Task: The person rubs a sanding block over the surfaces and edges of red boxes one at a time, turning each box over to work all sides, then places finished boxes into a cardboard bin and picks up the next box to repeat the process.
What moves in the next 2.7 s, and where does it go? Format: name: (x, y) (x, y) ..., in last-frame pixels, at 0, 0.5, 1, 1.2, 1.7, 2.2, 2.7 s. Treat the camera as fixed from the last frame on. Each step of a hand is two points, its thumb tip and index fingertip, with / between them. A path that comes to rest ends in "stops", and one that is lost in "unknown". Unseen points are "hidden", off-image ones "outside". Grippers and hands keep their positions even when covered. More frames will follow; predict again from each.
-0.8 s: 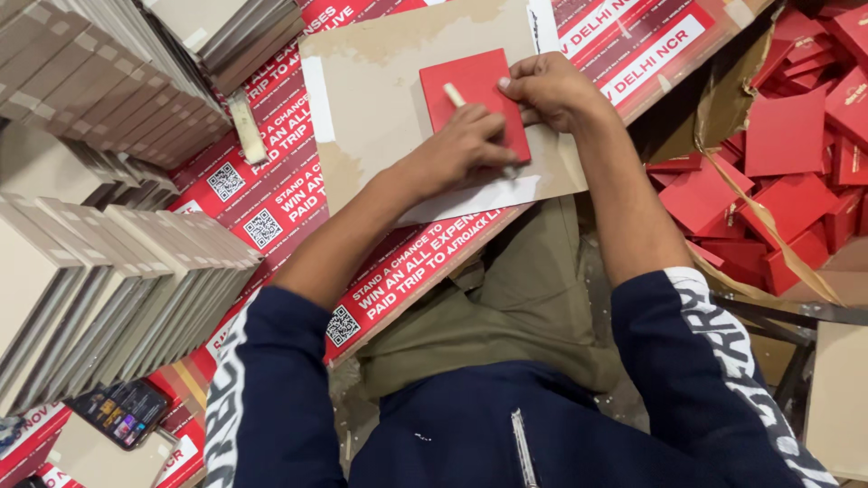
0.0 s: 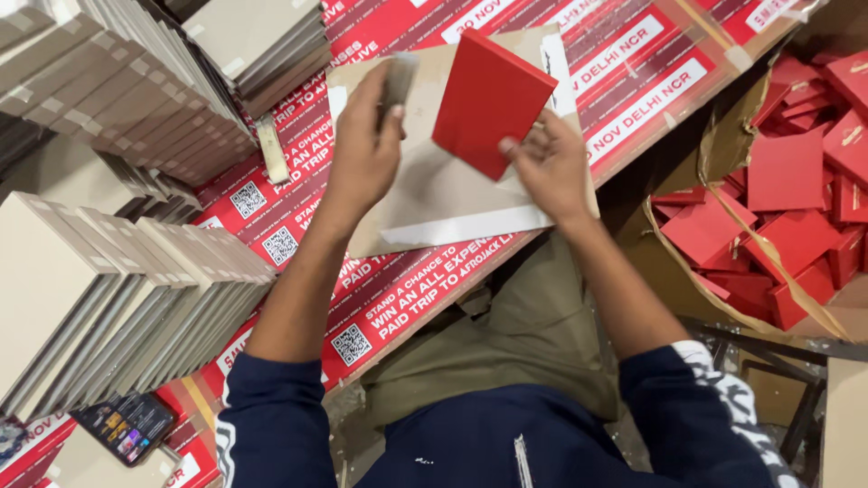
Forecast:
red box with gold lettering: (492, 103) (466, 122) (442, 147) (442, 148) (429, 155) (499, 131) (499, 135)
narrow pale sanding block: (395, 89) (415, 76) (398, 85) (412, 106) (411, 123) (467, 92) (453, 103)
left hand: (395, 110)/(388, 66) (417, 79)/(420, 59) (385, 122)/(401, 65) (407, 158)/(425, 95) (410, 184)/(425, 111) (454, 107)/(479, 95) (467, 137)/(478, 124)
right hand: (509, 141)/(519, 110) (478, 166)/(483, 155) (457, 183)/(456, 172) (457, 189)/(454, 175) (464, 199)/(453, 182) (494, 231)/(495, 175) (493, 235)/(494, 178)

